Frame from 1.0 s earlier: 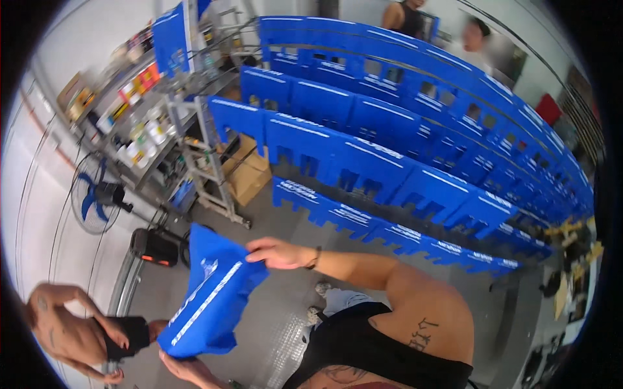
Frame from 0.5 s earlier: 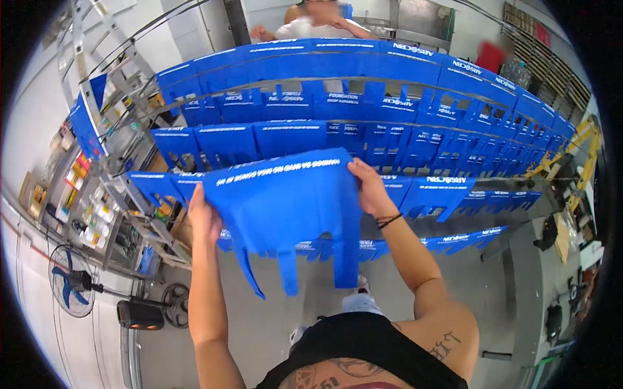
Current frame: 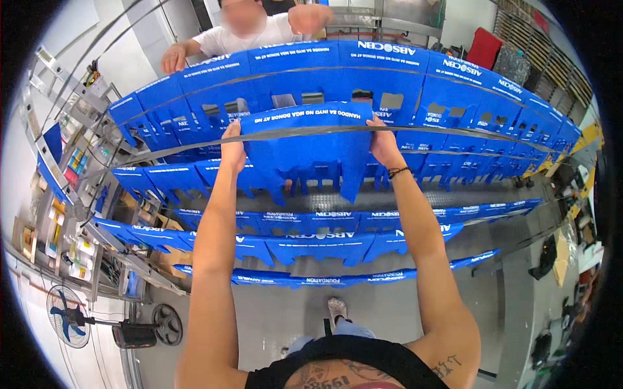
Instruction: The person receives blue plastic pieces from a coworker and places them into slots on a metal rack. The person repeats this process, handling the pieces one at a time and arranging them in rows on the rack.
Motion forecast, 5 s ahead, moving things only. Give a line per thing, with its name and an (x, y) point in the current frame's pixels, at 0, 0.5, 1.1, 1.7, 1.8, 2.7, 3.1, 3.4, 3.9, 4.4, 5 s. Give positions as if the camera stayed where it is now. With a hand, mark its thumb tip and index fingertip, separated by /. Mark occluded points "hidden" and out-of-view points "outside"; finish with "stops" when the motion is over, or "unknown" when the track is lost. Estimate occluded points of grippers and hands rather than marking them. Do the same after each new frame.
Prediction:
blue bag with white print: (307, 146) (320, 178) (329, 172) stops
blue bag with white print: hidden hidden hidden hidden hidden hidden hidden outside (322, 276) (403, 165) (409, 171)
left hand: (240, 120)/(250, 120) (270, 160)/(267, 164) (273, 181)/(271, 177) outside outside outside outside outside (240, 213)/(255, 210) (355, 108)/(361, 111) (373, 145)/(371, 141)
right hand: (373, 122)/(365, 117) (366, 159)/(369, 164) (395, 175)/(399, 167) (229, 337)/(224, 330) (218, 350)/(213, 344) outside/(114, 377) outside (166, 364)/(164, 360) (402, 237)/(396, 217) (456, 126)/(454, 117) (447, 149)/(448, 142)

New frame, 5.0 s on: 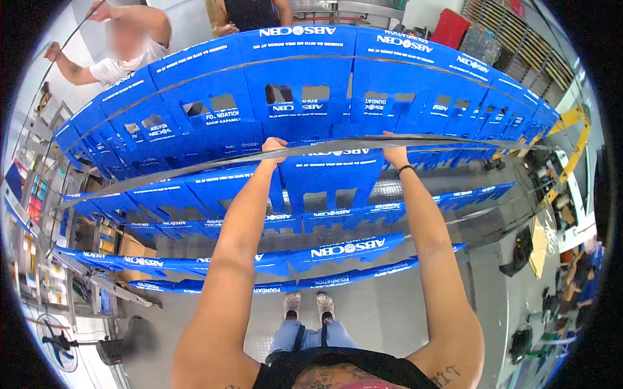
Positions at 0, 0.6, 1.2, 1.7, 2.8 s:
blue bag with white print: (331, 175) (321, 197) hidden hidden hidden
left hand: (287, 150)/(285, 145) (197, 352)/(195, 349) outside outside outside
right hand: (379, 143)/(381, 134) (329, 285)/(327, 281) outside outside unknown

